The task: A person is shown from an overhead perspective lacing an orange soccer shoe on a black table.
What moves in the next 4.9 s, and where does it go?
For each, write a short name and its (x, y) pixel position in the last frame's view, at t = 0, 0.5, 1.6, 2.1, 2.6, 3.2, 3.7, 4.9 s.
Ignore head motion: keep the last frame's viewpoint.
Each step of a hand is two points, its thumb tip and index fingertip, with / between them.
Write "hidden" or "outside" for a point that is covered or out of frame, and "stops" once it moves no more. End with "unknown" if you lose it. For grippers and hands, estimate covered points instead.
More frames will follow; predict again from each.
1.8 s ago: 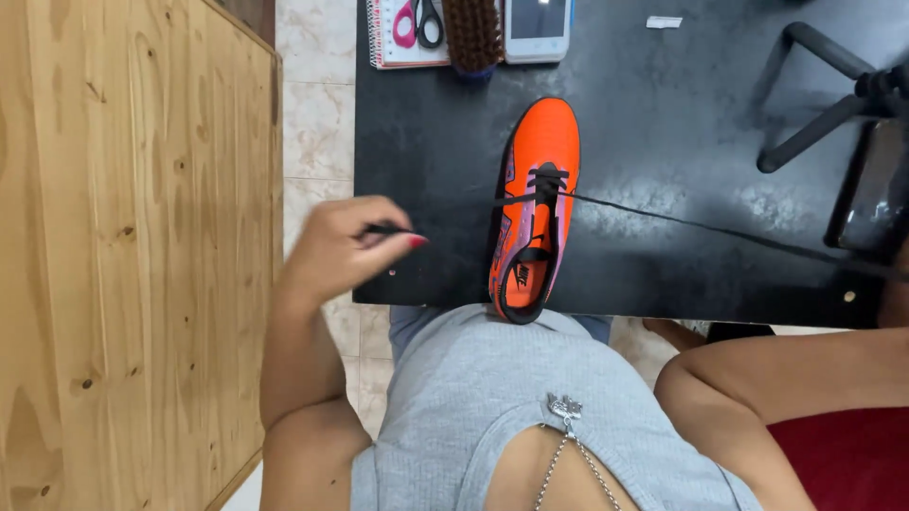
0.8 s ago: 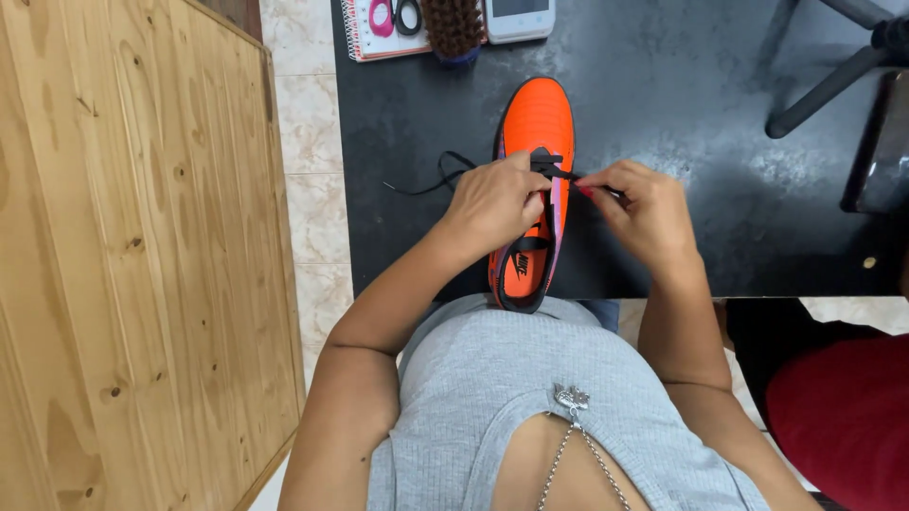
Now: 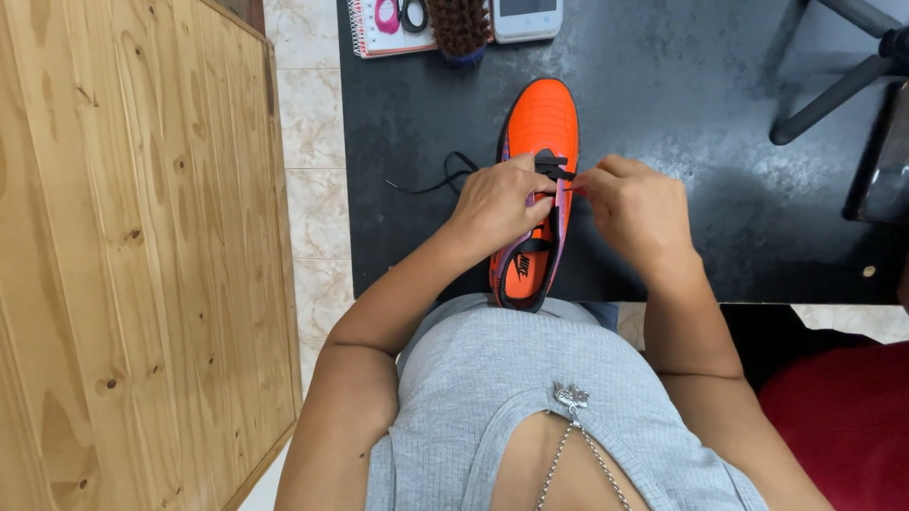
left hand: (550, 205)/(554, 195) (556, 199)/(559, 188) (553, 195)/(550, 195) (552, 190)/(546, 192) (524, 190)/(527, 186) (271, 236)/(288, 246) (512, 214)/(510, 196) (471, 212)/(465, 222)
right hand: (590, 185)/(584, 191) (577, 184)/(571, 178) (582, 214)/(567, 184) (571, 169)/(571, 153) (586, 178)/(584, 176) (594, 171)/(587, 160) (575, 202)/(584, 167) (556, 221)/(569, 162)

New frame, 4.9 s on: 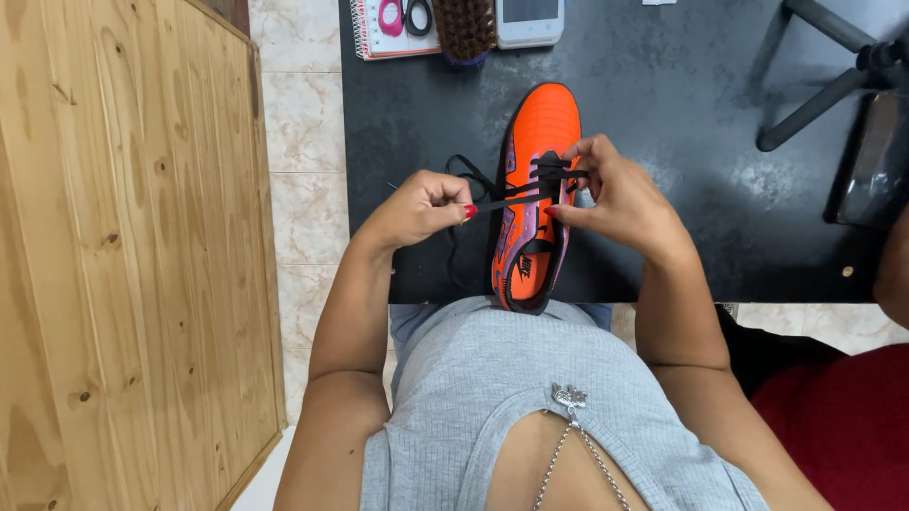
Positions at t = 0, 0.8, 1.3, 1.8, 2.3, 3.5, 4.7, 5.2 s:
left hand: (470, 212)/(465, 222) (485, 290)/(481, 293) (514, 195)/(505, 196) (513, 189)/(506, 212) (295, 197)/(310, 229) (502, 232)/(495, 252) (516, 182)/(521, 172) (519, 184)/(520, 178)
right hand: (554, 221)/(567, 163) (538, 252)/(531, 237) (778, 208)/(781, 205) (558, 207)/(558, 202) (553, 207)/(534, 204) (513, 216)/(480, 201) (536, 197)/(535, 193) (539, 197)/(532, 187)

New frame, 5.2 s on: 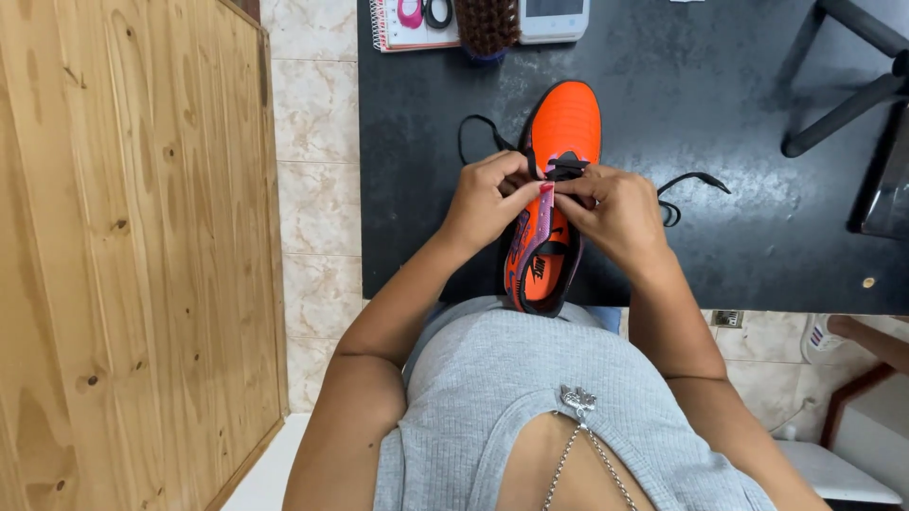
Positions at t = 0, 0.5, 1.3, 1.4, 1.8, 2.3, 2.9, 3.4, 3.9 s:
left hand: (540, 183)/(541, 177) (549, 197)/(533, 203) (556, 225)/(522, 225) (555, 223)/(524, 225) (512, 182)/(508, 172) (511, 202)/(511, 198) (523, 176)/(537, 184) (558, 240)/(541, 169) (551, 236)/(543, 148)
right hand: (559, 197)/(552, 186) (556, 197)/(553, 188) (830, 309)/(828, 306) (855, 303)/(847, 304) (749, 229)/(756, 215) (591, 202)/(587, 190) (563, 199)/(571, 198) (566, 209)/(577, 209) (627, 241)/(633, 241)

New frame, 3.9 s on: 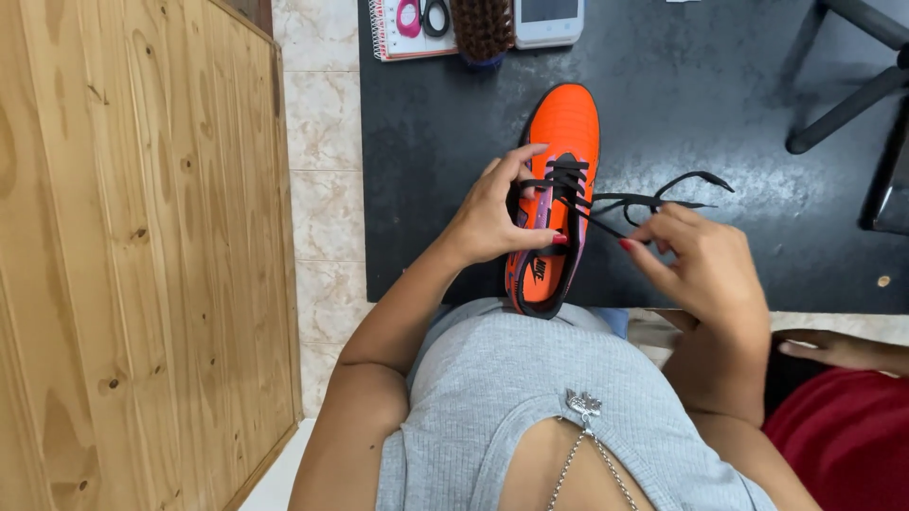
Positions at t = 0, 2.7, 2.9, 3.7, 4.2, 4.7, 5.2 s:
left hand: (555, 238)/(545, 151) (425, 187)/(417, 175) (492, 193)/(492, 185) (573, 219)/(573, 213) (571, 220)/(571, 210) (574, 215)/(569, 213) (575, 208)/(568, 215)

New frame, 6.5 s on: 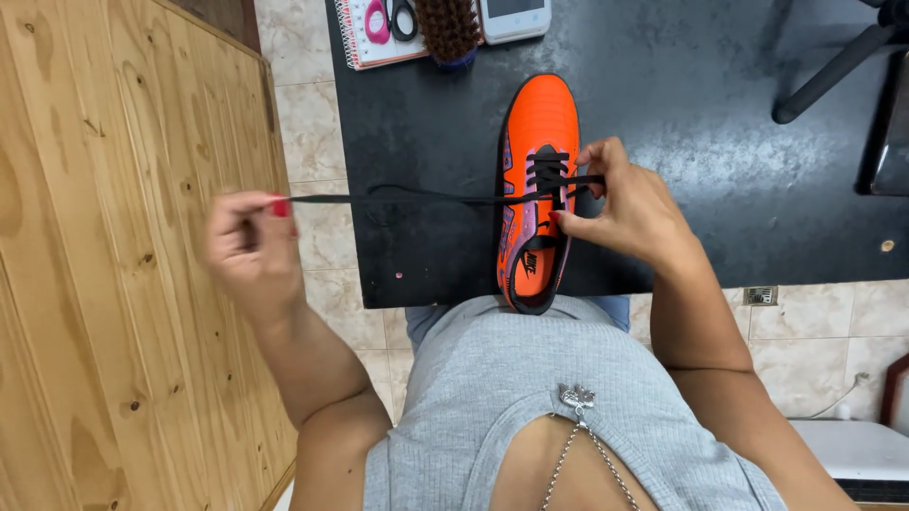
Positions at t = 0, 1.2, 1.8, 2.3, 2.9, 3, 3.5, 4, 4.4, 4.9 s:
left hand: (277, 194)/(274, 198) (431, 275)/(432, 277) (522, 208)/(515, 224) (326, 230)/(338, 256) (278, 189)/(265, 168) (380, 189)/(377, 173) (532, 190)/(528, 175) (527, 187)/(529, 181) (531, 198)/(528, 199) (548, 220)/(527, 197)
right hand: (559, 224)/(581, 167) (669, 312)/(660, 311) (689, 228)/(686, 184) (559, 209)/(562, 204) (561, 207)/(545, 195) (556, 208)/(546, 194) (551, 198)/(548, 192) (546, 199)/(544, 190) (544, 199)/(544, 190) (587, 213)/(592, 212)

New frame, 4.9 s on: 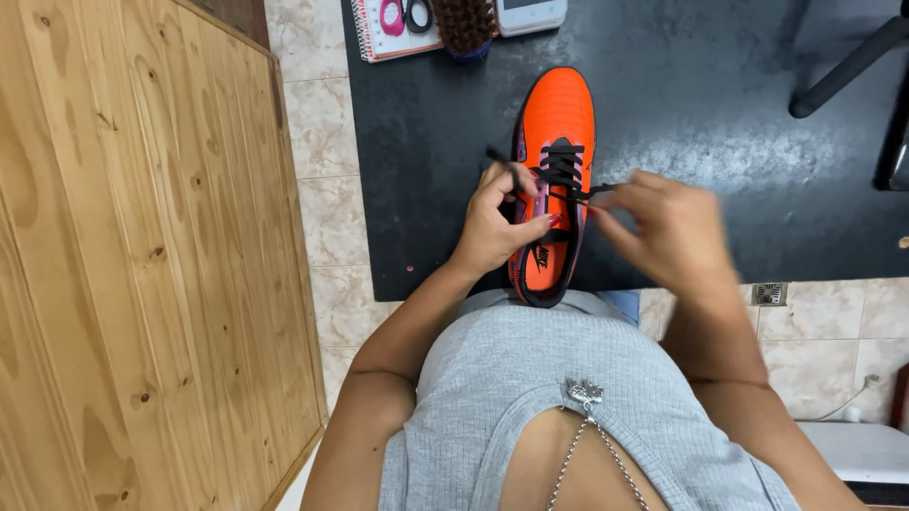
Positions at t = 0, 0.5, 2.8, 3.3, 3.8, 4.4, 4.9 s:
black shoelace: (562, 176) (561, 178) hidden (560, 164) (581, 160) (568, 168) (575, 168)
left hand: (554, 218)/(533, 195) (549, 215)/(516, 214) (605, 239)/(595, 241) (613, 181)/(590, 173) (636, 240)/(618, 236) (401, 177)/(396, 163) (563, 203)/(565, 199)
right hand: (593, 212)/(598, 211) (855, 293)/(848, 286) unknown

